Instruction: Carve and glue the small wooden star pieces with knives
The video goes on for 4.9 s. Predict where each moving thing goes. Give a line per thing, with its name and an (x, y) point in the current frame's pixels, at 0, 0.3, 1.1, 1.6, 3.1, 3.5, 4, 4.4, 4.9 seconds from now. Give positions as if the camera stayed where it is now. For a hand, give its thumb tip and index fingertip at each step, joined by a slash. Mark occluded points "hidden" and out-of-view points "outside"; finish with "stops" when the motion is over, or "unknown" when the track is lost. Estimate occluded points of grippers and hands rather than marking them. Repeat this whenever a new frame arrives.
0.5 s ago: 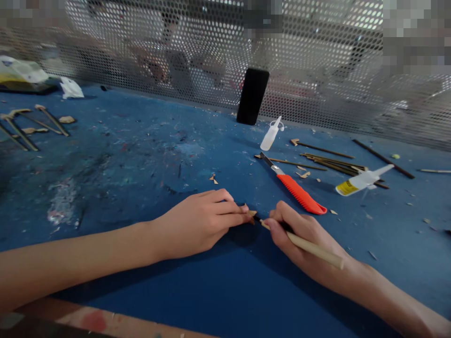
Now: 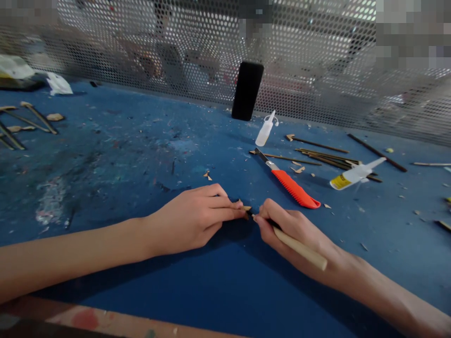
wooden-handled carving knife: (289, 241) (283, 244) (290, 235) (281, 245) (288, 230) (285, 242) (289, 241) (288, 242) (279, 249)
right hand: (257, 222)/(272, 231) (257, 221)/(269, 232) (258, 216)/(272, 228) (255, 223)/(271, 235) (271, 213)/(265, 211) (268, 224)/(260, 221) (268, 226)/(267, 231) (265, 233)/(271, 245) (259, 239)/(262, 252)

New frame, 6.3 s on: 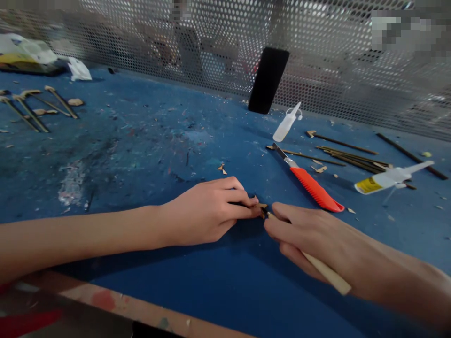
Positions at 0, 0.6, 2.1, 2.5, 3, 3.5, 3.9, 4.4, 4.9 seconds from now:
wooden-handled carving knife: (304, 251) (309, 251) (305, 222) (310, 245) (306, 250) (299, 258) (309, 244) (306, 248) (303, 252)
right hand: (281, 242)/(280, 254) (281, 244)/(288, 256) (281, 226)/(281, 235) (281, 244)/(288, 253) (282, 247)/(287, 256) (275, 244)/(282, 258) (281, 239)/(284, 250) unknown

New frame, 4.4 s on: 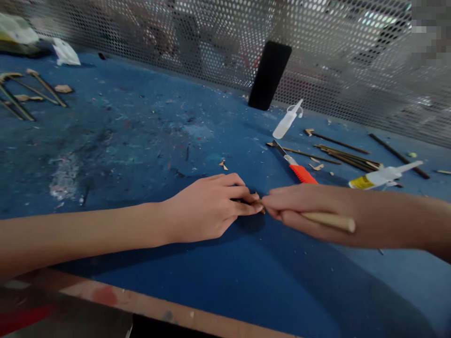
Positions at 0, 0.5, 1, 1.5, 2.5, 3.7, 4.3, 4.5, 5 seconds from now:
wooden-handled carving knife: (306, 242) (303, 245) (309, 241) (308, 224) (345, 245) (327, 229) (318, 232) (318, 232) (314, 236)
small wooden star: (259, 205) (262, 205) (262, 205) (260, 204) (265, 212) (266, 204) stops
left hand: (243, 210)/(260, 212) (245, 210)/(262, 211) (243, 211)/(264, 208) (243, 212)/(261, 212) (265, 222)/(265, 209) (261, 208)/(269, 200) (260, 210)/(267, 202) (261, 210)/(268, 204) (258, 210)/(266, 206)

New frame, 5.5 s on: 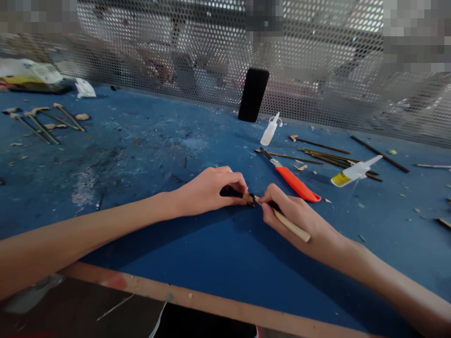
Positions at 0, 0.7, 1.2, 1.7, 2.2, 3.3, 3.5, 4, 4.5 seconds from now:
wooden-handled carving knife: (280, 217) (290, 217) (288, 218) (289, 217) (291, 214) (293, 216) (292, 219) (292, 219) (290, 215)
left hand: (245, 202)/(245, 195) (244, 203)/(251, 201) (243, 203)/(251, 199) (242, 202)/(250, 199) (243, 201)/(249, 200) stops
right hand: (262, 206)/(269, 212) (272, 203)/(269, 206) (271, 205)/(269, 210) (271, 204)/(270, 209) (273, 203)/(272, 209) (276, 202)/(274, 209) (272, 206)/(272, 211) (272, 205)/(271, 210) (270, 212)/(272, 216)

